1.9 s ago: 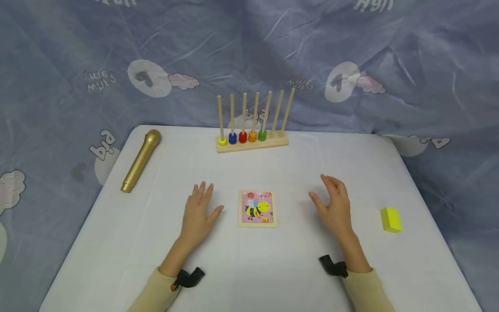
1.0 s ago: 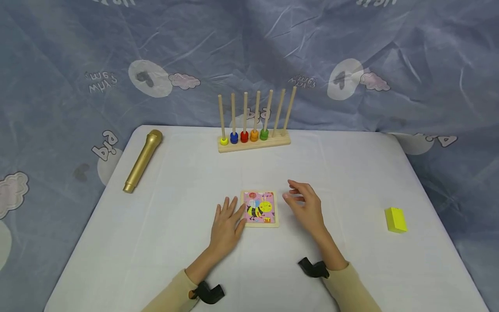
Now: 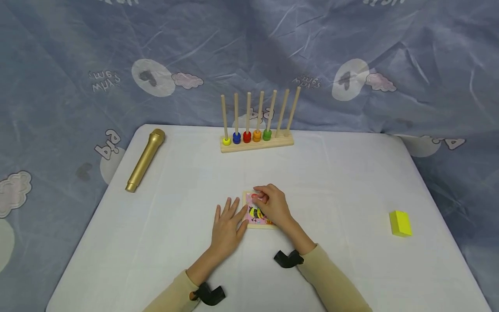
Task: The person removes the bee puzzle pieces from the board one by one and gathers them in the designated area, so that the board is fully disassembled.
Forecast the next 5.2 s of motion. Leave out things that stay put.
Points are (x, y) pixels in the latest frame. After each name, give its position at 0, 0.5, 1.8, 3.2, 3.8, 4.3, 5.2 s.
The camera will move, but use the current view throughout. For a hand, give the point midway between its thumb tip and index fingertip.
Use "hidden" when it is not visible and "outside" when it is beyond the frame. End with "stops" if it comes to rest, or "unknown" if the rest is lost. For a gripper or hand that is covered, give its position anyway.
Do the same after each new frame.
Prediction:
pink puzzle corner piece with red flower: (252, 198) (252, 198) (257, 194) (307, 179) stops
right hand: (259, 196) (258, 198) (266, 189) (317, 175) (285, 183) (268, 193) (266, 198)

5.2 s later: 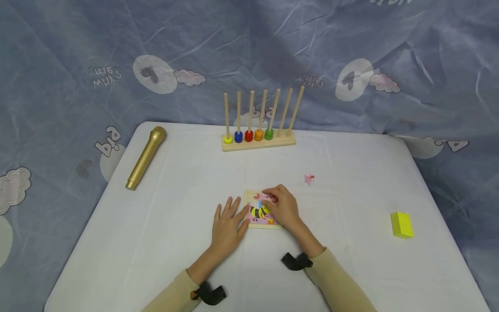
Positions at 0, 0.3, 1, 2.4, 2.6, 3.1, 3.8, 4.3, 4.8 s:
pink puzzle edge piece with red pattern: (261, 197) (261, 197) (261, 197) (314, 180) (321, 180) (323, 179) (321, 179) stops
right hand: (268, 197) (268, 198) (270, 196) (322, 177) (331, 178) stops

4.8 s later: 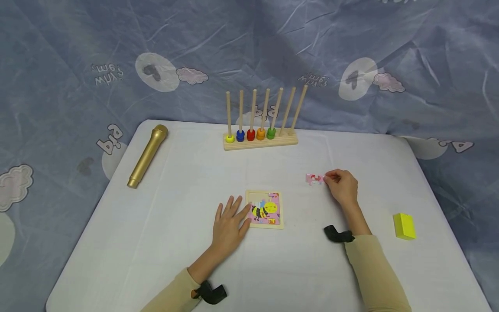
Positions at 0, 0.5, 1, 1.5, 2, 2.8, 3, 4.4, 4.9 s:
pink puzzle corner piece with bee antennae: (274, 198) (274, 198) (274, 198) (274, 198) (274, 198) (281, 194) (297, 189) (336, 182) (335, 182)
right hand: (334, 176) (303, 182) (281, 196) (278, 199) (280, 198) (290, 190) (307, 185) (347, 177) (346, 179)

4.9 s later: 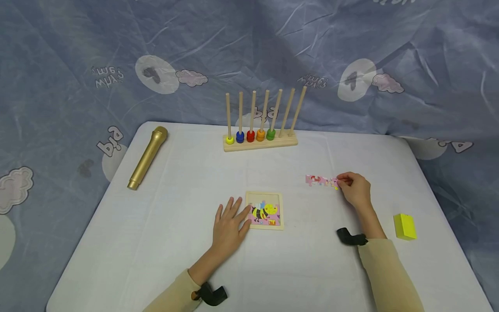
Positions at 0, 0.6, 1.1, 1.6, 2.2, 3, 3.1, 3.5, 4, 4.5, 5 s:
pink puzzle piece with bee tail: (254, 211) (254, 211) (254, 211) (254, 211) (254, 210) (254, 209) (255, 209) (255, 207) (296, 192) (311, 188) (310, 189)
right hand: (346, 179) (330, 177) (278, 195) (262, 206) (261, 208) (262, 207) (262, 207) (264, 203) (304, 190) (322, 186) (322, 188)

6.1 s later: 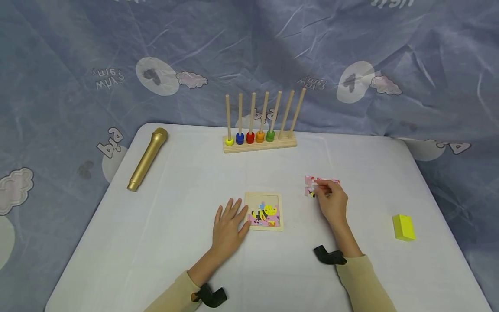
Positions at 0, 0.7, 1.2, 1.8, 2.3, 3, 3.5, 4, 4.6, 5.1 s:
puzzle piece with bee stripes and blue wing: (264, 211) (264, 211) (264, 210) (263, 210) (263, 210) (263, 210) (264, 210) (282, 201) (326, 191) (323, 193)
right hand: (322, 186) (273, 204) (270, 210) (270, 211) (270, 211) (270, 210) (271, 210) (290, 199) (337, 189) (334, 191)

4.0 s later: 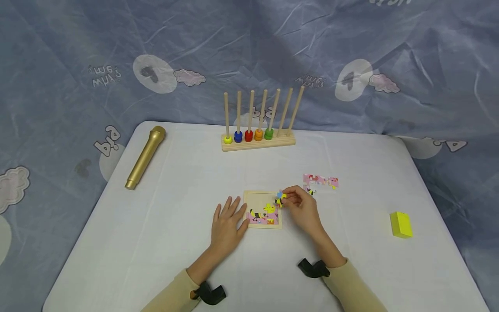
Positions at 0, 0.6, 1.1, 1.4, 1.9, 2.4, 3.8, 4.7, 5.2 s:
puzzle piece with bee stripes and blue wing: (281, 199) (325, 190) (321, 191) stops
right hand: (289, 197) (335, 187) (332, 189) (332, 189) (332, 189) (332, 189) (279, 209) (280, 208) (284, 204)

